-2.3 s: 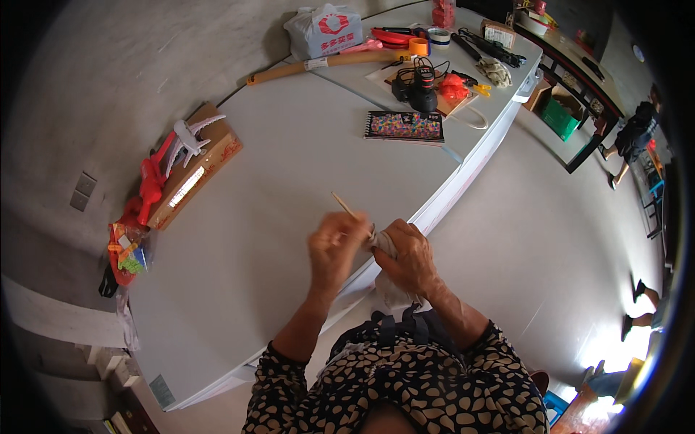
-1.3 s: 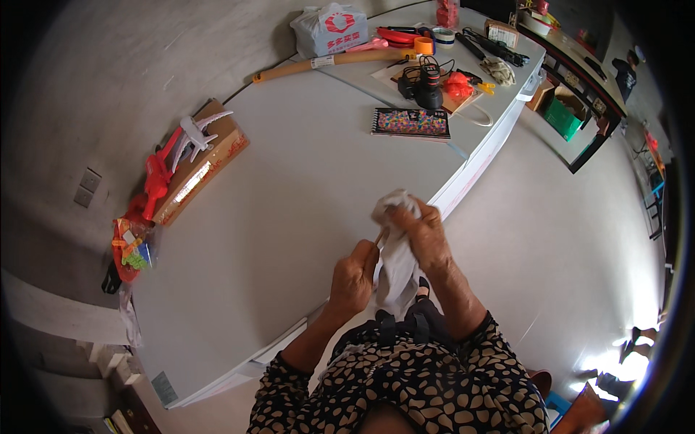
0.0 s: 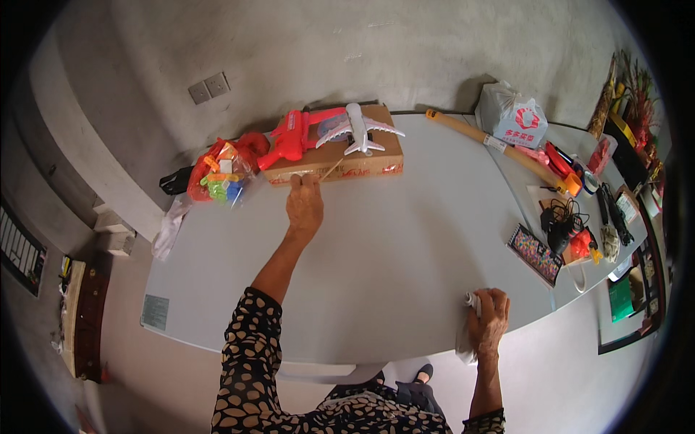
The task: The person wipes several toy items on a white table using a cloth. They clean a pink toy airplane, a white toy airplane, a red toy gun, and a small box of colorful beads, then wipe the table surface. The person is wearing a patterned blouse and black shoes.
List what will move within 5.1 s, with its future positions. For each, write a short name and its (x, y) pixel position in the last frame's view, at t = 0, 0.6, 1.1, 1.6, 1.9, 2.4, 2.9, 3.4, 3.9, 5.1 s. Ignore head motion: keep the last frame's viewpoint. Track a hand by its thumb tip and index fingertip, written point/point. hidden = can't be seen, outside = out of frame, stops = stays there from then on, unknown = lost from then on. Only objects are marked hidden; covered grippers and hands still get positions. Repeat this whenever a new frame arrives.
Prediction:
white cleaning cloth: (469, 323) (462, 311) (484, 298) (537, 309) (505, 286) (500, 274) (484, 280) (505, 268) (468, 290) (475, 307)
black spiral notebook with colorful cover: (535, 254) (535, 254) (535, 254) (516, 264) (516, 277) (500, 285) (505, 281) (496, 285) (500, 282) (514, 290)
left hand: (316, 181)/(313, 184) (347, 162)/(340, 150) (502, 239)/(487, 228) (485, 263)/(475, 257) (469, 284)/(469, 284) (462, 287)/(469, 287) (464, 284)/(471, 284) (465, 286)/(471, 286) (459, 280)/(467, 280) (481, 288)/(479, 285)
right hand: (477, 308)/(479, 294) (460, 309)/(470, 292) (481, 312)/(485, 292) (535, 307)/(545, 286) (500, 280)/(508, 260) (493, 287)/(495, 268) (474, 299)/(474, 280) (499, 280)/(498, 264) (470, 296)/(474, 277) (487, 293)/(493, 275)

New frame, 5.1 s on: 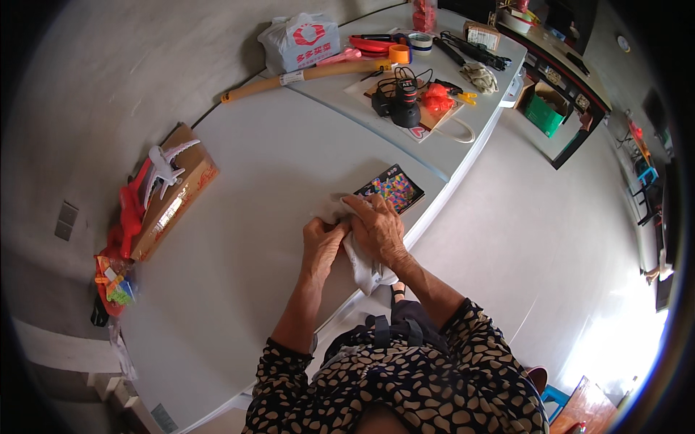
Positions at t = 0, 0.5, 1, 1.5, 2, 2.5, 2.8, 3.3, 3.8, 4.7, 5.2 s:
white cleaning cloth: (354, 239) (401, 209) (392, 189) (330, 194) (324, 201) (311, 227) (371, 188) (311, 214) (366, 183) (283, 242) (303, 206)
black spiral notebook with colorful cover: (379, 197) (353, 212) (329, 220) (324, 233) (320, 237) (340, 217) (327, 230) (344, 215) (331, 229) (313, 212) (306, 236)
left hand: (347, 218)/(345, 216) (326, 216)/(320, 218) (305, 252)/(309, 249) (317, 263)/(322, 260) (319, 264)/(323, 260) (318, 267)/(323, 263) (319, 263)/(324, 260) (320, 265)/(322, 262) (318, 259)/(320, 256) (292, 246)/(286, 232) (299, 247)/(291, 244)
right hand: (357, 218)/(348, 199) (405, 185)/(400, 166) (402, 191)/(398, 169) (356, 218)/(350, 193) (346, 216)/(333, 205) (327, 253)/(316, 239) (379, 207)/(372, 193) (325, 234)/(311, 223) (381, 215)/(374, 198) (313, 259)/(294, 241) (329, 224)/(309, 206)

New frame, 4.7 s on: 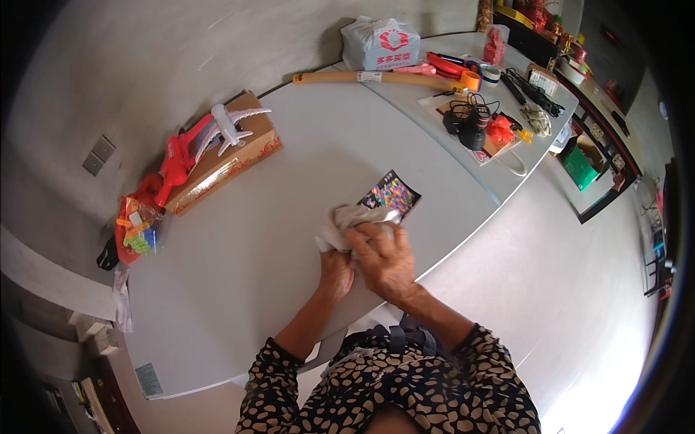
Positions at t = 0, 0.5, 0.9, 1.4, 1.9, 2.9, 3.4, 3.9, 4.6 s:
white cleaning cloth: (347, 226) (367, 197) (402, 190) (386, 183) (439, 165) (437, 173) (438, 177) (435, 180) (422, 177)
black spiral notebook with colorful cover: (382, 204) (370, 225) (375, 224) (375, 230) (301, 175) (265, 133) (259, 128) stops
left hand: (348, 233)/(344, 219) (355, 235)/(347, 231) (353, 232)/(349, 223) (359, 233)/(362, 227) (292, 206)/(296, 206) (260, 155)/(264, 159) (257, 159)/(266, 170) (418, 99)/(418, 91) (418, 86)/(428, 66)
right hand: (371, 248)/(361, 227) (386, 220)/(372, 199) (405, 215)/(397, 193) (395, 206)/(389, 182) (447, 178)/(443, 159) (448, 189)/(442, 164) (445, 198)/(441, 170) (440, 210)/(431, 182) (427, 201)/(420, 186)

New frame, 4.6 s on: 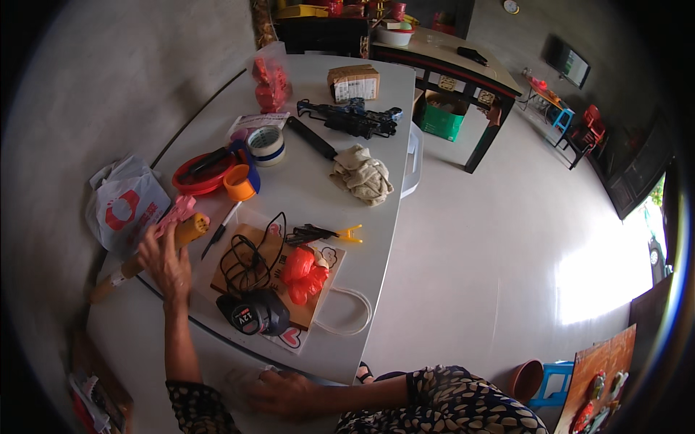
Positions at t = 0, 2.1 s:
white cleaning cloth: (248, 384) (263, 396)
long brown cardboard tube: (150, 255) (180, 418)
left hand: (180, 251)/(171, 223) outside

